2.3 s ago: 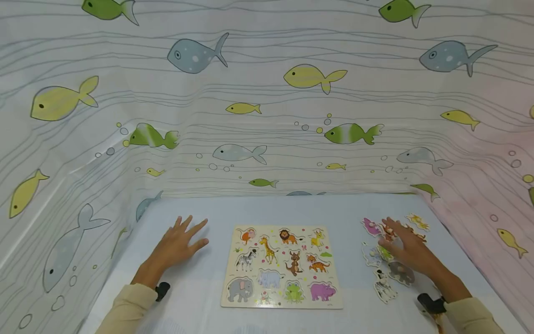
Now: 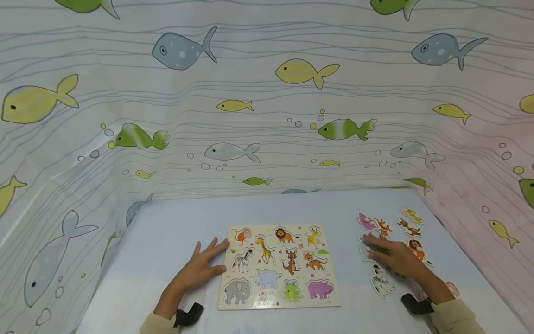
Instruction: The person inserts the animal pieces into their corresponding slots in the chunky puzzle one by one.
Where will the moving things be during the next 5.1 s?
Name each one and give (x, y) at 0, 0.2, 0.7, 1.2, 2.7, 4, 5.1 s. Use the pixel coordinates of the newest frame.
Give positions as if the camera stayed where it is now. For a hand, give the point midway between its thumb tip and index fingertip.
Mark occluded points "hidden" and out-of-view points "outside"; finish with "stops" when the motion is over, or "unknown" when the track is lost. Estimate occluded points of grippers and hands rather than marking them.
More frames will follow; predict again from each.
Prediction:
pale blue rhino puzzle piece: (367, 250) (367, 250) (367, 250) (366, 248) (344, 248) (292, 261) (269, 268)
right hand: (363, 248) (362, 247) (362, 249) (363, 248) (342, 250) (290, 262) (264, 269)

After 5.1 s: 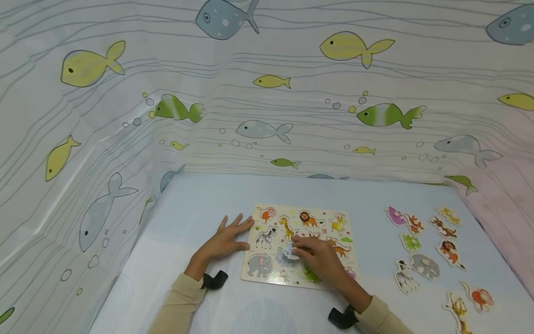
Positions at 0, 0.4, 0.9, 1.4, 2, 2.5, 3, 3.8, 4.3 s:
right hand: (287, 250) (287, 251) (287, 251) (287, 251) (286, 254) (286, 255) (286, 252) (333, 245) (379, 245)

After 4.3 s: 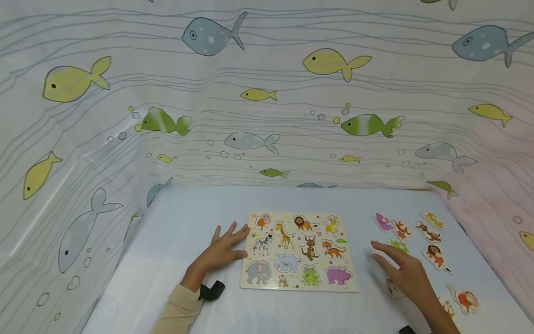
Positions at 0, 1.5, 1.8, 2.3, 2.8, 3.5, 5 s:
zebra puzzle piece: (393, 288) (393, 288) (393, 288) (392, 285) (392, 285) (385, 275) (314, 249)
right hand: (368, 251) (382, 274) (384, 274) (384, 276) (384, 276) (381, 270) (315, 248)

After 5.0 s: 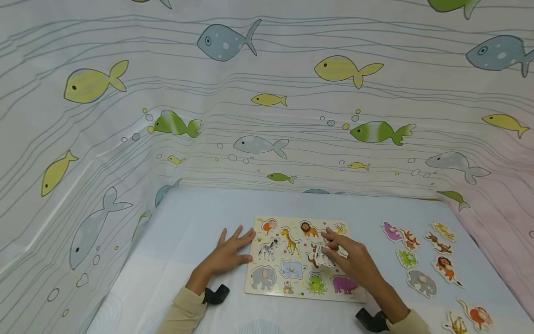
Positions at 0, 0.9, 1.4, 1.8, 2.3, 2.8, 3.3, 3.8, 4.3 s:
zebra puzzle piece: (322, 255) (304, 249) (292, 247) (277, 248) (269, 249) stops
right hand: (322, 254) (299, 243) (286, 241) (273, 245) (264, 244) (261, 243) stops

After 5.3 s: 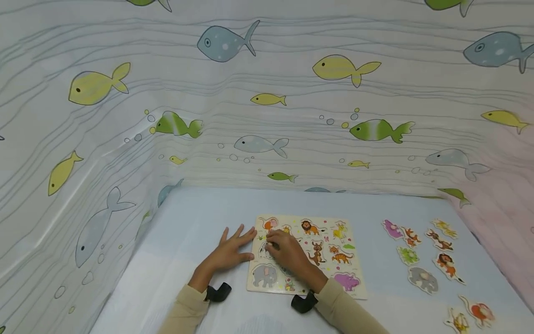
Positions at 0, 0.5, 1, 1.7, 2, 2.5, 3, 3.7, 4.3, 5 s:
gray elephant puzzle piece: (423, 280) (423, 280) (423, 280) (423, 280) (423, 280) (423, 280) (423, 280) (423, 280) (419, 275) (402, 265)
right hand: (260, 245) (260, 239) (265, 236) (314, 244) (346, 246) (395, 252) (420, 264) (417, 270) (417, 271) (400, 262)

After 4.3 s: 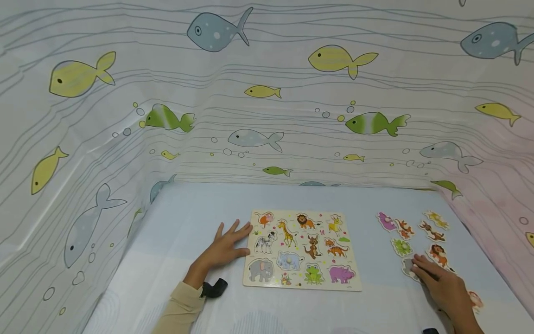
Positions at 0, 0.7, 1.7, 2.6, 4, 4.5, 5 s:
gray elephant puzzle piece: (414, 268) (399, 259) (334, 251) (297, 253) (261, 264) (259, 267) (259, 270)
right hand: (410, 263) (395, 254) (329, 249) (290, 251) (253, 262) (251, 264) (249, 266)

